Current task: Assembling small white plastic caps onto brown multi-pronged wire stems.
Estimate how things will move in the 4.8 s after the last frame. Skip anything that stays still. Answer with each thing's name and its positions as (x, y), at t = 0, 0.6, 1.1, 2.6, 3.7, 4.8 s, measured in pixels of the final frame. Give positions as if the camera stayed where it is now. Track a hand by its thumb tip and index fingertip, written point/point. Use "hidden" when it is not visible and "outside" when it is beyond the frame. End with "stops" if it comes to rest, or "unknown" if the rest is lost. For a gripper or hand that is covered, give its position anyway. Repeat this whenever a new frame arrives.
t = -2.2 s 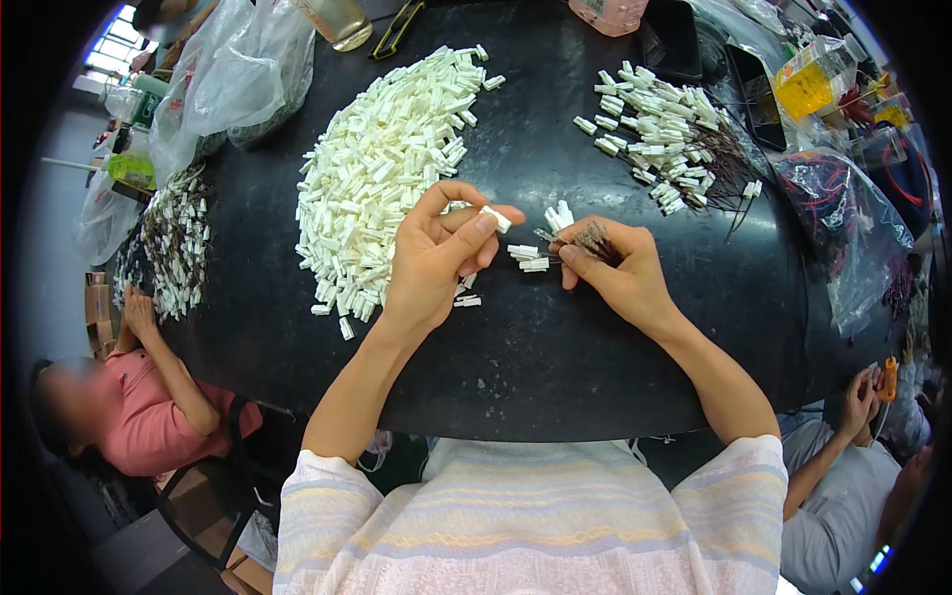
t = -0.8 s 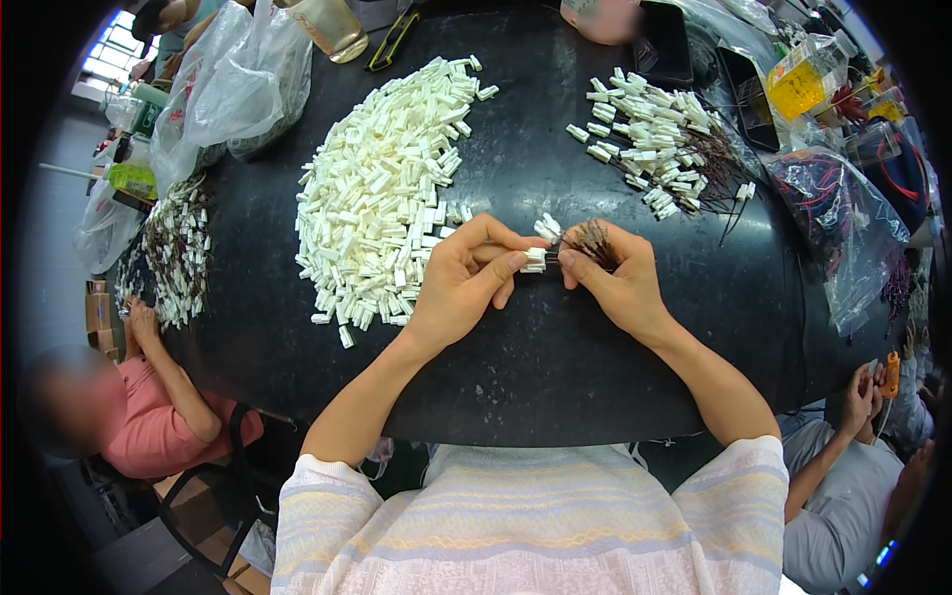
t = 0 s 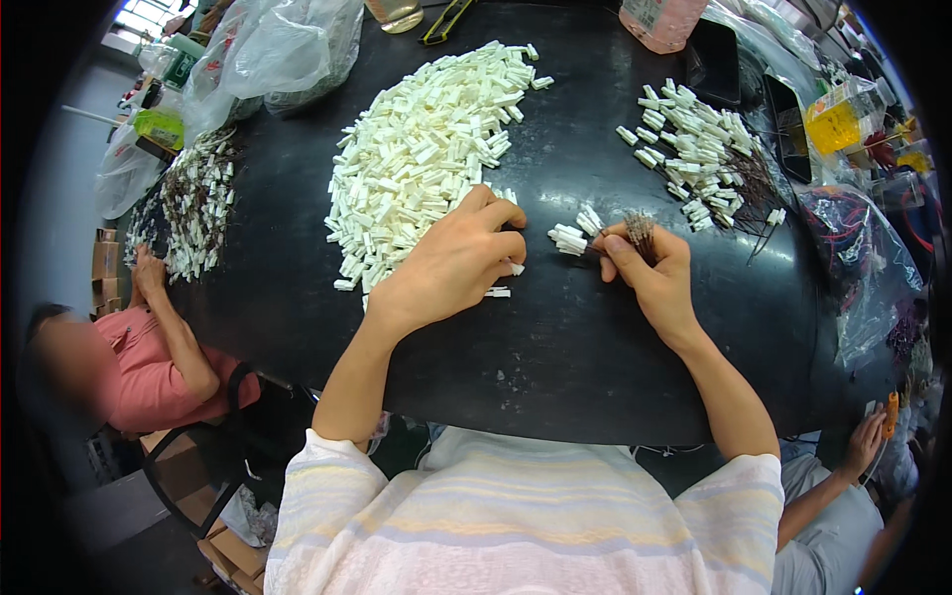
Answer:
bundle of brown wire stems: (637, 235) (617, 256) (608, 271) (620, 250) (761, 137) (627, 222)
white plastic cap: (513, 268) (558, 247) (570, 268) hidden hidden hidden
white plastic cap on a brown stem: hidden hidden hidden (565, 262) (563, 229) hidden
white plastic cap: hidden hidden hidden hidden (495, 172) (550, 220)
left hand: (509, 271)/(515, 260) (548, 246)/(560, 239) (560, 266)/(574, 258) (563, 268)/(566, 254) (477, 174)/(481, 163) (548, 230)/(542, 220)
right hand: (609, 239)/(601, 246) (594, 266)/(603, 274) (595, 285)/(593, 278) (599, 263)/(598, 258) (765, 139)/(765, 129) (610, 236)/(614, 233)

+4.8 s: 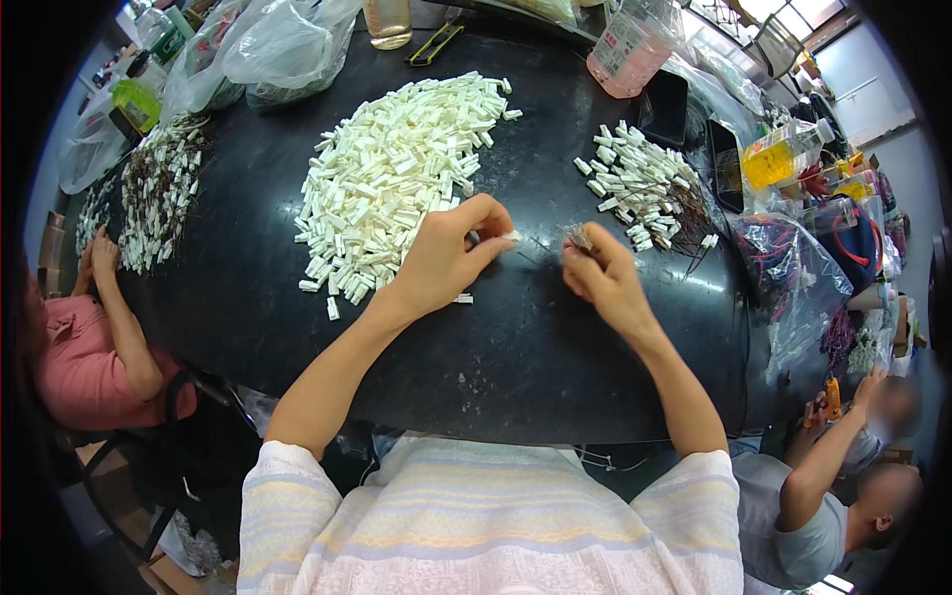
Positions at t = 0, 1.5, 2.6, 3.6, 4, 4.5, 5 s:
bundle of brown wire stems: (579, 241) (574, 255) (565, 263) (565, 272) (567, 264) (567, 255) (572, 257)
white plastic cap on a brown stem: hidden (527, 263) (525, 281) (522, 300) (521, 297) (524, 265) (526, 263)
white plastic cap: (510, 237) (505, 269) (518, 255) (528, 285) (529, 279) (529, 255) (533, 255)
white plastic cap: hidden (473, 210) (473, 210) (473, 210) (473, 210) (481, 216) (518, 246)
left hand: (507, 246)/(503, 236) (496, 281)/(494, 264) (514, 259)/(518, 249) (524, 279)/(523, 285) (524, 273)/(523, 278) (473, 219)/(471, 207) (496, 255)/(501, 242)
right hand: (563, 253)/(566, 251) (549, 270)/(551, 273) (542, 277)/(553, 284) (540, 288)/(547, 290) (545, 280)/(549, 283) (554, 268)/(554, 269) (548, 268)/(549, 274)

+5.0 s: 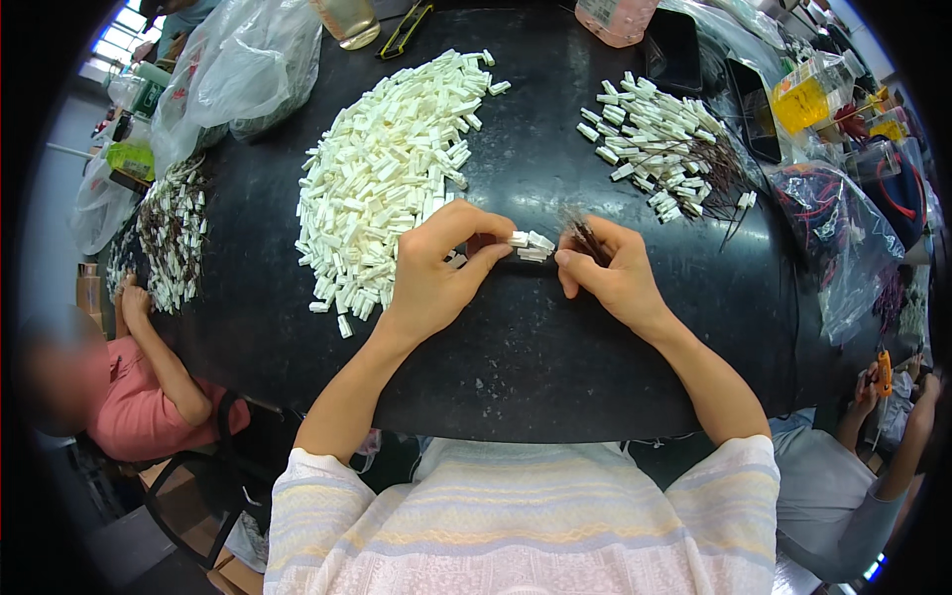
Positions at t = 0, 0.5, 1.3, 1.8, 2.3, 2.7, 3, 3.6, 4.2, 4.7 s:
white plastic cap: (541, 242) (537, 235) (540, 220) (537, 220) (543, 216) (547, 214) (545, 213) hidden hidden hidden
white plastic cap: hidden hidden (478, 200) (514, 235) (522, 248) (524, 252) (533, 252) (532, 253) (528, 263) hidden
left hand: (500, 249)/(503, 234) (504, 245)/(511, 235) (469, 201)/(471, 186) (498, 233)/(514, 225) (510, 254)/(513, 239) (512, 264)/(518, 248) (520, 264)/(525, 248) (439, 206)/(459, 186) (507, 250)/(512, 234) (519, 263)/(524, 244)

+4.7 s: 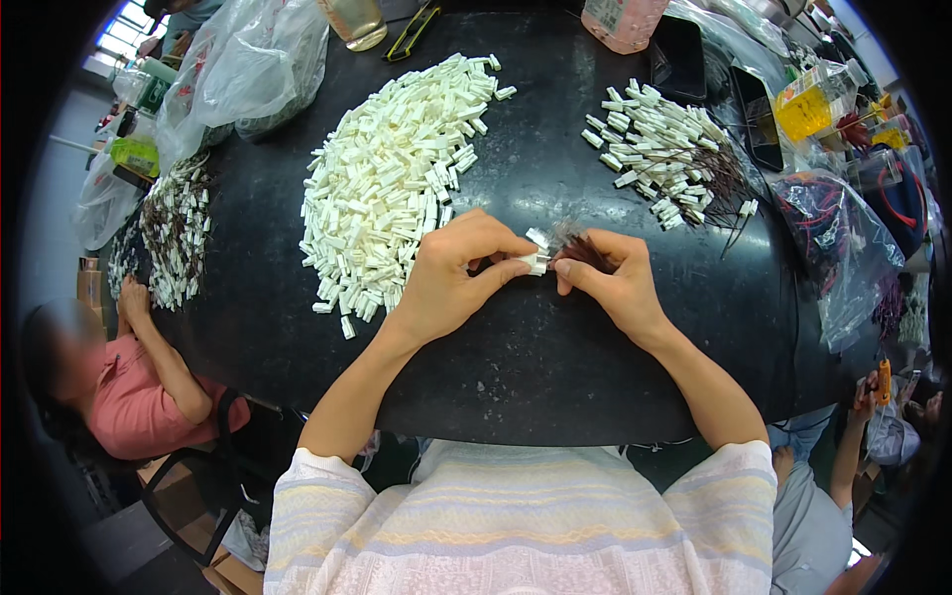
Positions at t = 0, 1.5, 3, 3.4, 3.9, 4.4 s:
white plastic cap: hidden (521, 243) (534, 265) hidden hidden hidden
white plastic cap: hidden hidden (490, 205) (514, 247) (521, 251) (534, 253)
left hand: (522, 268)/(528, 248) (504, 257)/(510, 238) (486, 212)/(494, 195) (509, 222)/(503, 238) (512, 226)/(502, 252) (528, 236)/(519, 256)

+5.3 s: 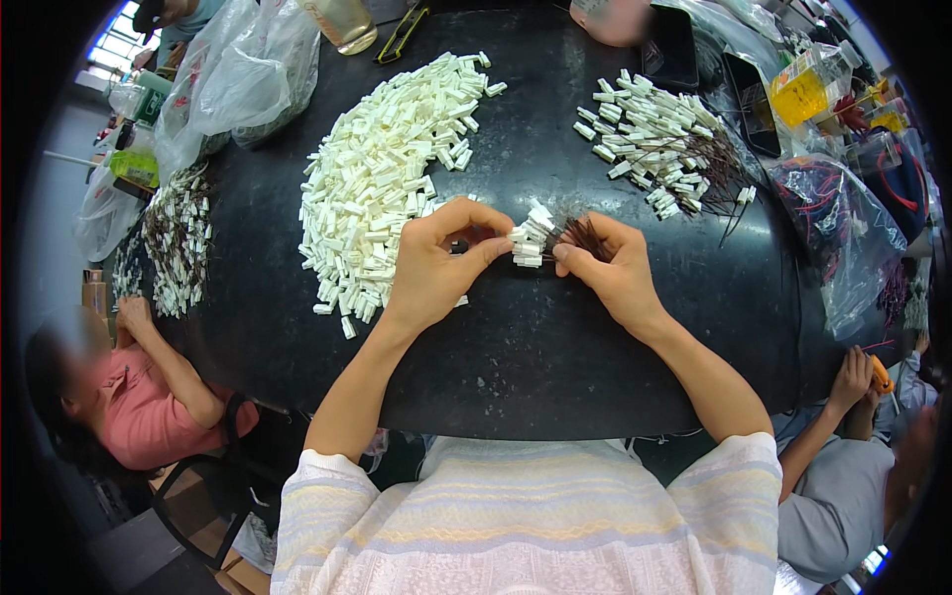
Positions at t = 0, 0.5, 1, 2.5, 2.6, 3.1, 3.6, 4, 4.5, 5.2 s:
white plastic cap: (516, 235) (533, 251) (527, 253) hidden hidden hidden hidden hidden hidden hidden
white plastic cap: hidden hidden hidden hidden (445, 201) (509, 224) (510, 226) (519, 231) (535, 247) (528, 246)
left hand: (502, 246)/(505, 230) (512, 250)/(524, 243) (455, 199)/(455, 181) (445, 189)/(439, 175) (446, 203)/(440, 190) (496, 211)/(503, 204) (495, 213)/(500, 209) (508, 227)/(510, 221) (521, 243)/(526, 240) (477, 171)/(480, 162)

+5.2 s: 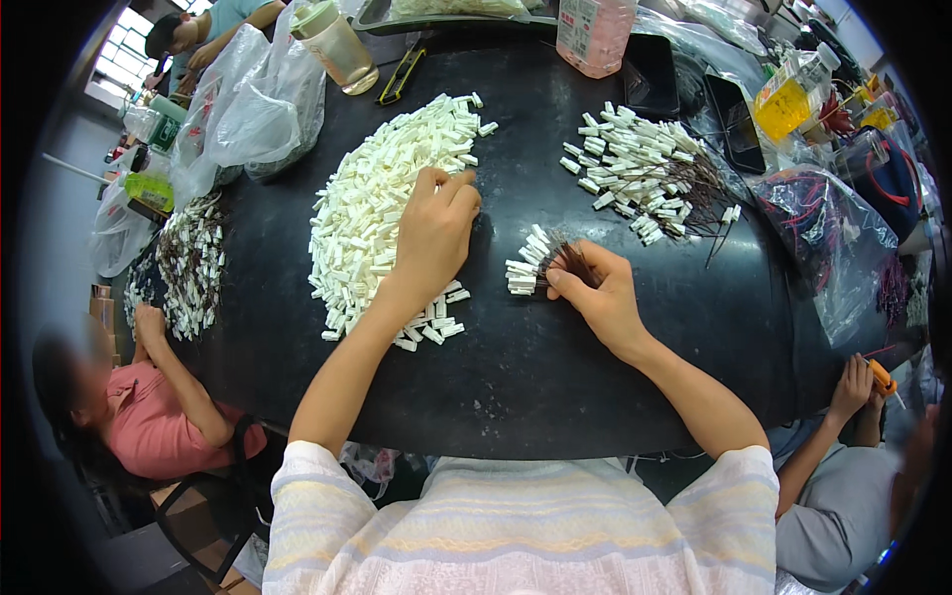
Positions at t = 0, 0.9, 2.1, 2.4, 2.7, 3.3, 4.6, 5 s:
bundle of brown wire stems: (571, 265) (569, 280) (699, 130) (712, 109) (573, 241) (578, 273) (588, 262) (590, 261)
white plastic cap: hidden hidden (473, 184) (516, 248) (511, 261) (514, 270) (529, 280) (519, 268)
left hand: (473, 207)/(475, 199) (513, 268)/(514, 267) (464, 185)/(464, 178) (503, 245)/(508, 242) (506, 261)/(522, 253) (497, 257)/(505, 268) (515, 267)/(515, 279) (439, 213)/(443, 206)
right hand: (553, 274)/(559, 276) (547, 286)/(562, 294) (696, 133)/(699, 141) (706, 125)/(711, 131) (581, 249)/(574, 252) (551, 291)/(560, 293) (551, 278)/(555, 280) (558, 276)/(561, 276)

